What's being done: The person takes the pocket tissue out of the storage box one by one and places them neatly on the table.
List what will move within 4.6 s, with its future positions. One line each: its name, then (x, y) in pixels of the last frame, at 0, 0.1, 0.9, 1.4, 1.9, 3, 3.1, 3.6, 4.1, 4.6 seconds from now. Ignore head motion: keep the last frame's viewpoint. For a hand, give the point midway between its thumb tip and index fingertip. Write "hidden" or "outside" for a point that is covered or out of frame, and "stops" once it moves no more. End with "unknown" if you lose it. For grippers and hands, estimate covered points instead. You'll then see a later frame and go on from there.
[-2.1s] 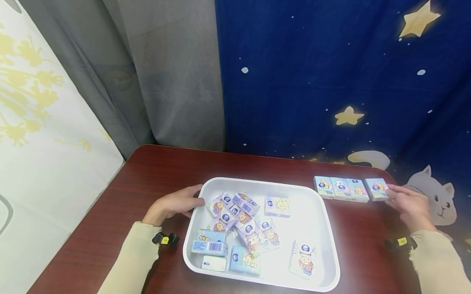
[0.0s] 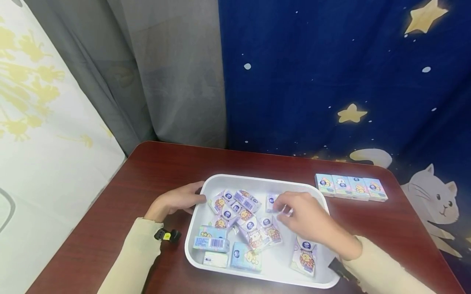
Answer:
light blue tissue pack: (247, 257) (247, 257) (247, 257) (242, 259) (250, 265) (271, 239) (274, 234) (296, 211) (327, 197) (340, 205)
right hand: (273, 214) (264, 222) (236, 259) (240, 265) (240, 264) (265, 231) (268, 226) (294, 205) (328, 190) (340, 201)

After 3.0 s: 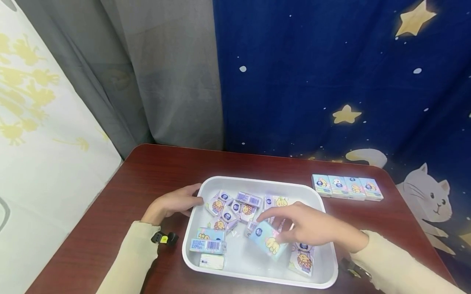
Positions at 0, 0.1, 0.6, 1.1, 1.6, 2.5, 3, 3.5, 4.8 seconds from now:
light blue tissue pack: (269, 240) (272, 234) (293, 212) (323, 197) (337, 205) (329, 210) stops
right hand: (262, 232) (266, 227) (291, 205) (324, 191) (337, 201) (330, 207) (332, 207) (331, 192) (212, 230)

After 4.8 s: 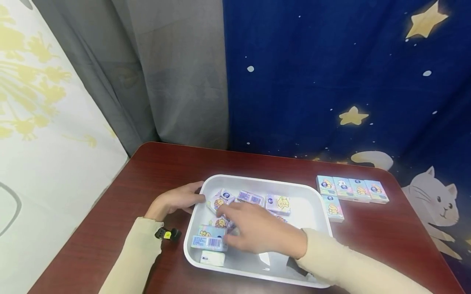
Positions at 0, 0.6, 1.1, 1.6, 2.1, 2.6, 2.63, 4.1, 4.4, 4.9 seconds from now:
light blue tissue pack: (208, 242) (210, 239) (227, 230) (253, 226) (287, 218) (319, 209) (322, 208) (354, 209) stops
right hand: (216, 228) (207, 239) (224, 226) (248, 222) (279, 211) (314, 197) (316, 197) (346, 205) (350, 206) (354, 206)

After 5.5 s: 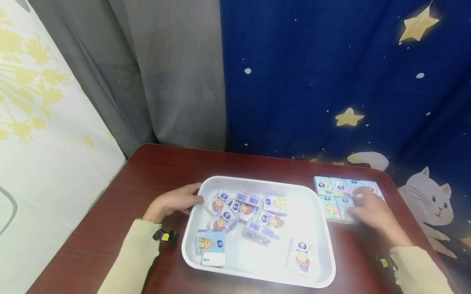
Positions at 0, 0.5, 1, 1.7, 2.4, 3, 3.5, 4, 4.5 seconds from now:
light blue tissue pack: (213, 259) (213, 259) (213, 259) (213, 259) (211, 262) (232, 251) (252, 239) (270, 221) (289, 210)
right hand: (349, 200) (315, 189) (269, 205) (204, 258) (204, 266) (228, 256) (247, 233) (266, 216) (285, 202)

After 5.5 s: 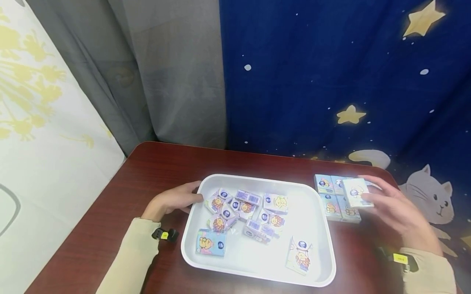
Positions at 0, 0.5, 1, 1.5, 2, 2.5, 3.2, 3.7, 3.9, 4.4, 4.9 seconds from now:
light blue tissue pack: (357, 193) (372, 207) (371, 210) (370, 210) (369, 210) stops
right hand: (358, 188) (373, 202) (371, 205) (374, 207) (373, 206) (376, 203) (336, 188) (272, 199) (253, 206) (213, 230) (202, 238)

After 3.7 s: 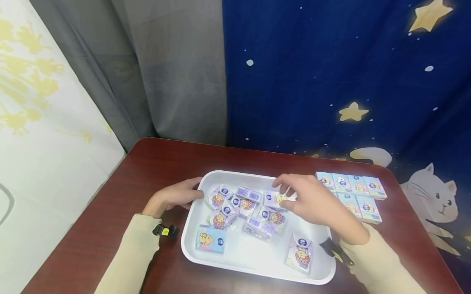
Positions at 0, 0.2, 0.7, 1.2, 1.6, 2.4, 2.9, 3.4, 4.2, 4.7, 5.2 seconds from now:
light blue tissue pack: (210, 240) (210, 240) (210, 240) (210, 240) (207, 244) (214, 241) (242, 220) (269, 205) (338, 189) (368, 185) (388, 191)
right hand: (273, 196) (254, 203) (213, 227) (203, 235) (203, 241) (211, 241) (235, 214) (260, 196) (332, 179) (364, 175) (387, 180)

